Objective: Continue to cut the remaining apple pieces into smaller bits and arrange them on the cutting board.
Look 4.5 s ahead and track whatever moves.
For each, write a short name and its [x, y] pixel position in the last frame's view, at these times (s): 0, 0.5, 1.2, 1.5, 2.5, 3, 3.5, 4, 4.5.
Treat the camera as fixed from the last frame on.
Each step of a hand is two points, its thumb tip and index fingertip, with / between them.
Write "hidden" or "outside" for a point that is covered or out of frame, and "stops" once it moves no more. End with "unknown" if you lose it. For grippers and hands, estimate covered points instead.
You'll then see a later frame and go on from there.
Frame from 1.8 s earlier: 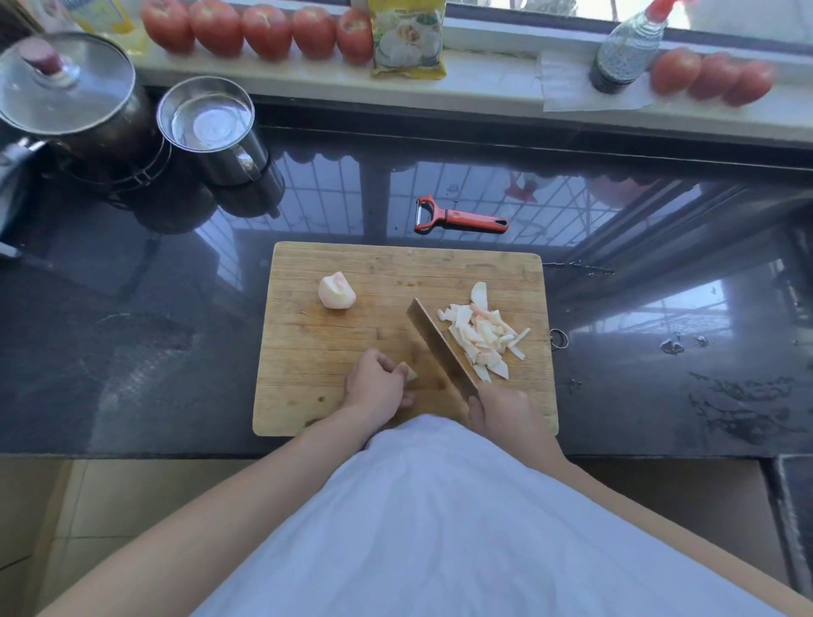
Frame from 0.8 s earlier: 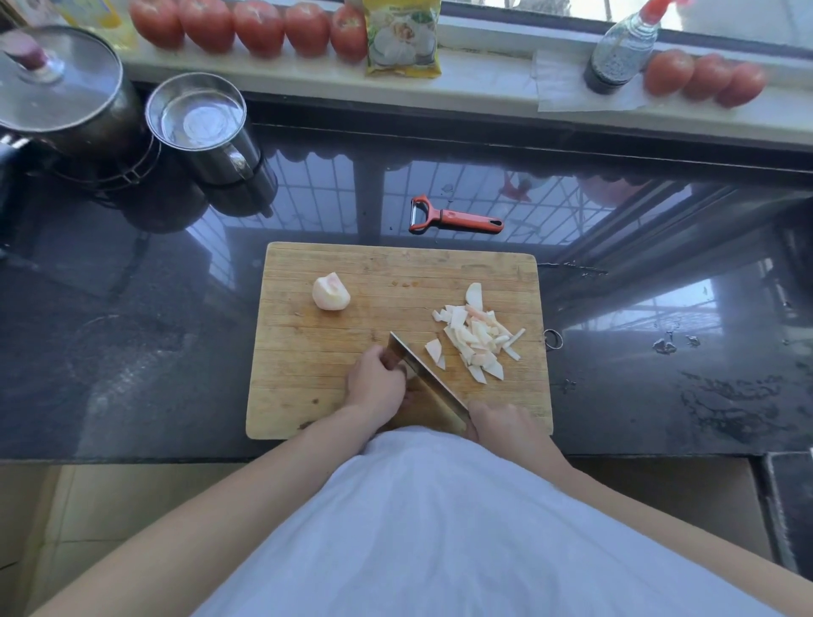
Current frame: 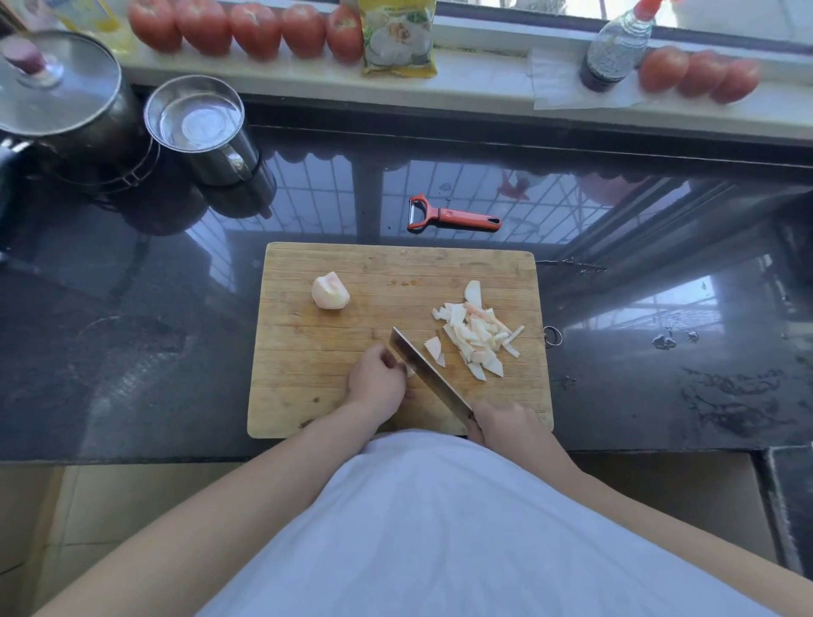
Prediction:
steel cleaver with wooden handle: [434, 379] [433, 377] [429, 383] [427, 365] [433, 382] [440, 394] [436, 376] [435, 380] [418, 376]
left hand: [397, 362]/[398, 368] [395, 365]/[398, 367] [393, 366]/[402, 363] [390, 365]/[395, 366] [388, 367]/[391, 374] [384, 367]/[394, 374] [398, 367]/[404, 362] [403, 379]/[412, 399] [406, 382]/[418, 403]
right hand: [476, 421]/[482, 427] [467, 417]/[482, 426] [464, 423]/[475, 425] [466, 413]/[473, 419] [473, 423]/[476, 424] [478, 432]/[484, 435] [472, 414]/[478, 425] [473, 418]/[480, 425] [457, 420]/[461, 426]

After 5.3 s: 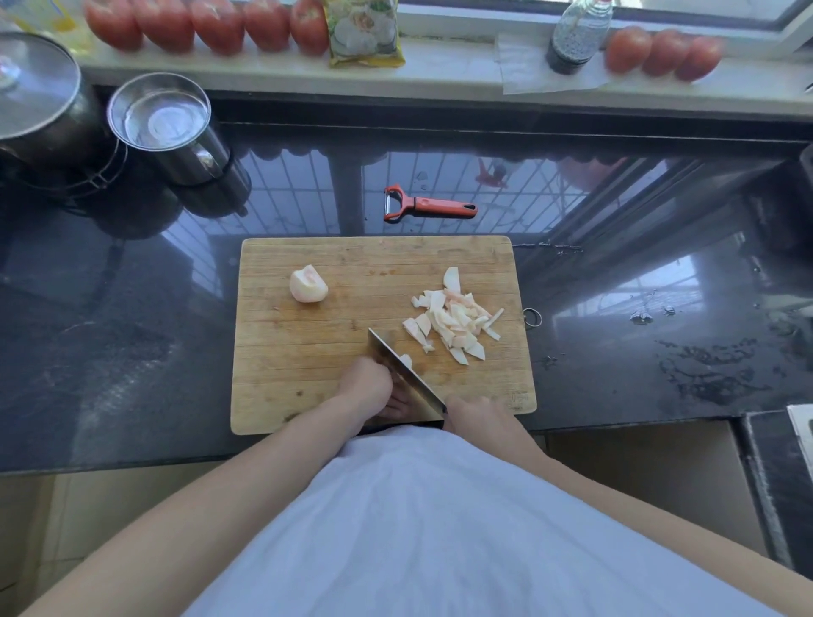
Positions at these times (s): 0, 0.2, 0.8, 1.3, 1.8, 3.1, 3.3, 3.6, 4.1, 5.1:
steel cleaver with wooden handle: [410, 377] [392, 345] [433, 347] [483, 349] [494, 350] [422, 360] [407, 356] [398, 355] [369, 368] [346, 347]
large peeled apple chunk: [307, 285] [307, 285] [307, 285] [339, 331] [334, 323] [330, 339] [329, 341] [326, 351] [346, 368] [344, 364]
left hand: [382, 374]/[400, 388] [383, 372]/[400, 389] [289, 294]/[283, 276] [337, 310]/[348, 294] [456, 321]/[469, 311] [308, 344]/[331, 324] [318, 371]/[331, 358] [331, 360]/[334, 330] [344, 360]/[337, 362] [350, 362]/[347, 358]
right hand: [455, 417]/[457, 421] [434, 389]/[440, 395] [467, 376]/[474, 390] [551, 372]/[520, 351] [550, 364]/[514, 351] [443, 411]/[443, 432] [431, 407]/[433, 429] [427, 402]/[429, 426] [408, 410]/[417, 419] [389, 395]/[391, 401]

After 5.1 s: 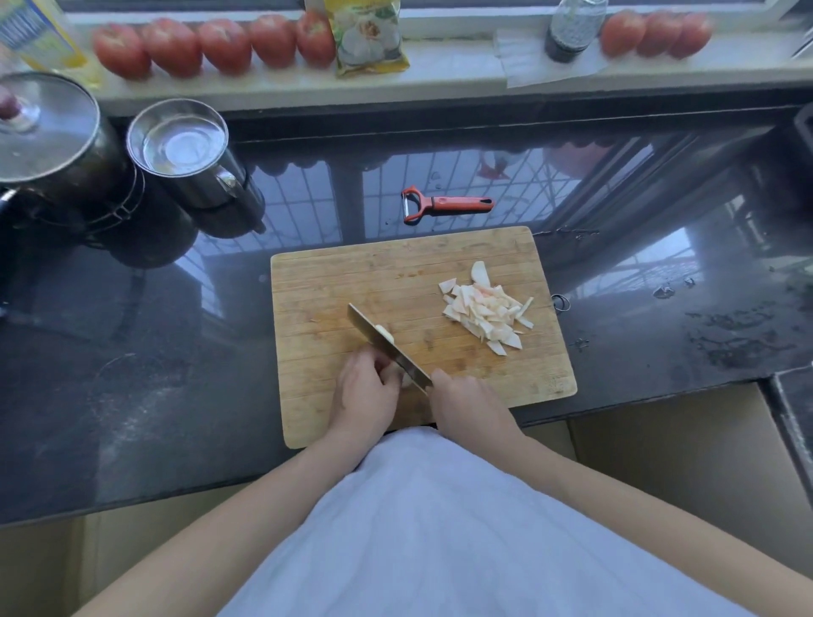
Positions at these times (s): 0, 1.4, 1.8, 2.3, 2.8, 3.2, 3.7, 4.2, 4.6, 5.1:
steel cleaver with wooden handle: [393, 350] [462, 359] [467, 360] [454, 358] [452, 370] [445, 368] [450, 368] [443, 368] [471, 321] [451, 358]
large peeled apple chunk: [394, 366] [404, 372] [412, 373] [426, 361] [427, 355] stops
left hand: [396, 364]/[391, 361] [408, 368]/[394, 370] [394, 369]/[422, 344] [414, 374]/[419, 370] [421, 375]/[427, 364] [418, 374]/[425, 367] [419, 371]/[421, 368] [416, 374]/[425, 362] [423, 364]/[419, 370] [423, 367]/[427, 361]
right hand: [440, 391]/[445, 397] [493, 401]/[503, 424] [496, 402]/[506, 425] [494, 406]/[508, 421] [495, 417]/[504, 428] [491, 412]/[499, 418] [496, 414]/[504, 420] [490, 414]/[499, 420] [501, 359]/[510, 377] [489, 398]/[505, 412]

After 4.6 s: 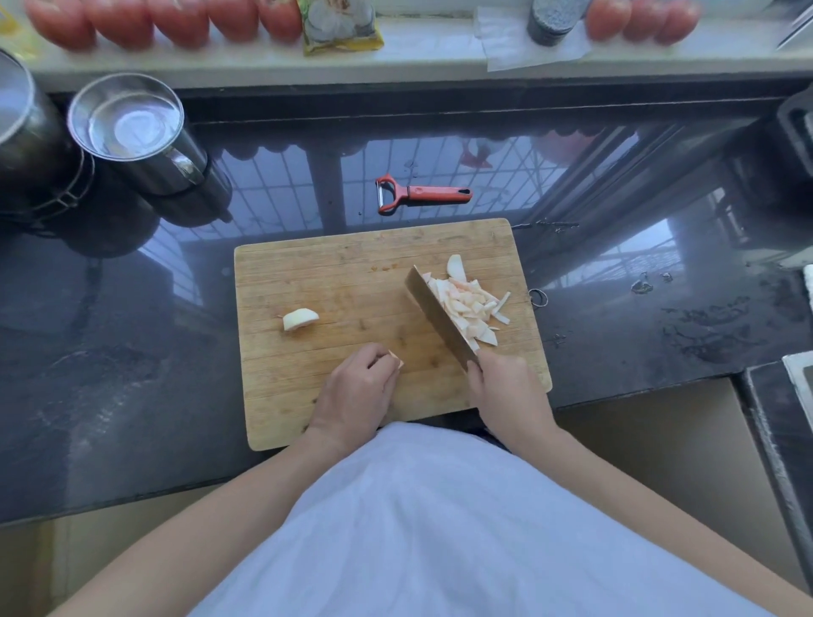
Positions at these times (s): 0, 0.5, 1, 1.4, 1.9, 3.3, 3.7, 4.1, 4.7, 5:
steel cleaver with wooden handle: [443, 319] [421, 358] [393, 331] [424, 356] [424, 362] [429, 370] [383, 334] [409, 355] [413, 361] [441, 340]
left hand: [394, 365]/[390, 370] [394, 366]/[399, 361] [398, 362]/[400, 363] [392, 357]/[393, 369] [397, 352]/[402, 363] [393, 353]/[398, 351] [393, 361]/[401, 363] [390, 353]/[401, 360] [389, 354]/[398, 364] [394, 360]/[394, 347]
right hand: [473, 360]/[482, 378] [460, 400]/[475, 415] [439, 379]/[444, 388] [462, 394]/[473, 409] [467, 403]/[473, 412] [469, 413]/[473, 416] [440, 379]/[436, 390] [447, 394]/[455, 405] [454, 402]/[462, 414] [470, 386]/[483, 409]

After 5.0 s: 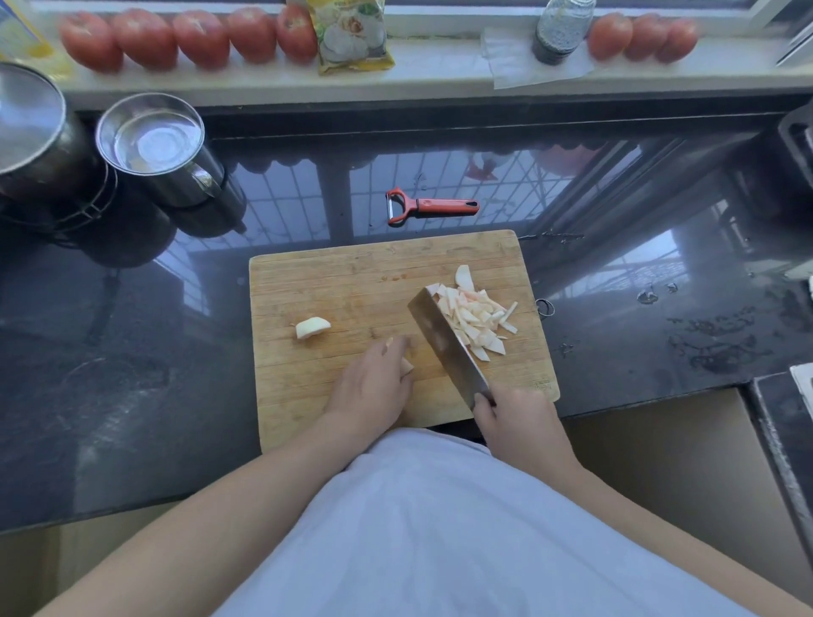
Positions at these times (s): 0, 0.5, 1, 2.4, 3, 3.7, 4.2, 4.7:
steel cleaver with wooden handle: [451, 347] [399, 358] [447, 329] [439, 366] [429, 351] [406, 327] [454, 330] [434, 347]
left hand: [404, 367]/[404, 355] [344, 400]/[333, 402] [414, 372]/[409, 355] [410, 351]/[416, 367] [404, 356]/[411, 370] [406, 359]/[417, 358] [400, 357]/[412, 357] [407, 364]/[414, 385]
right hand: [480, 393]/[492, 416] [436, 393]/[448, 412] [474, 370]/[491, 390] [477, 413]/[486, 424] [461, 398]/[474, 412] [440, 370]/[447, 382] [479, 370]/[490, 391] [461, 390]/[475, 403]

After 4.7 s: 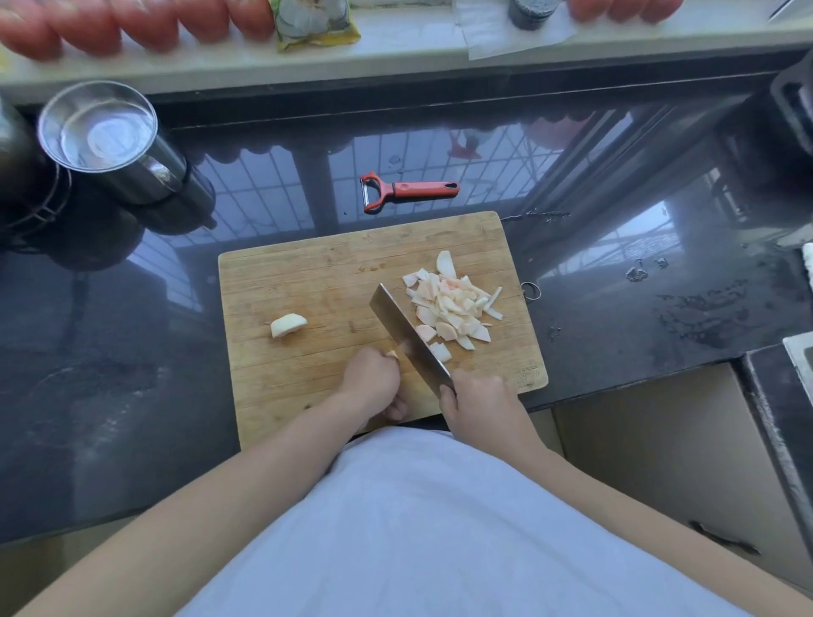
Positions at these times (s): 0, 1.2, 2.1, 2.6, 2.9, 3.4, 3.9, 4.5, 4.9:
steel cleaver with wooden handle: [413, 340] [406, 361] [414, 367] [389, 348] [401, 320] [397, 340] [449, 326] [491, 327] [514, 331]
left hand: [387, 358]/[397, 379] [386, 363]/[399, 379] [386, 363]/[401, 373] [386, 364]/[399, 383] [395, 350]/[400, 375] [288, 377]/[298, 384] [385, 315]/[404, 312] [488, 374]/[492, 342] [485, 356]/[486, 328]
right hand: [443, 383]/[458, 396] [454, 404]/[460, 414] [459, 409]/[462, 412] [440, 398]/[441, 403] [433, 361]/[445, 378] [436, 368]/[447, 385] [515, 338]/[501, 338] [530, 348]/[520, 340] [549, 343]/[541, 345]

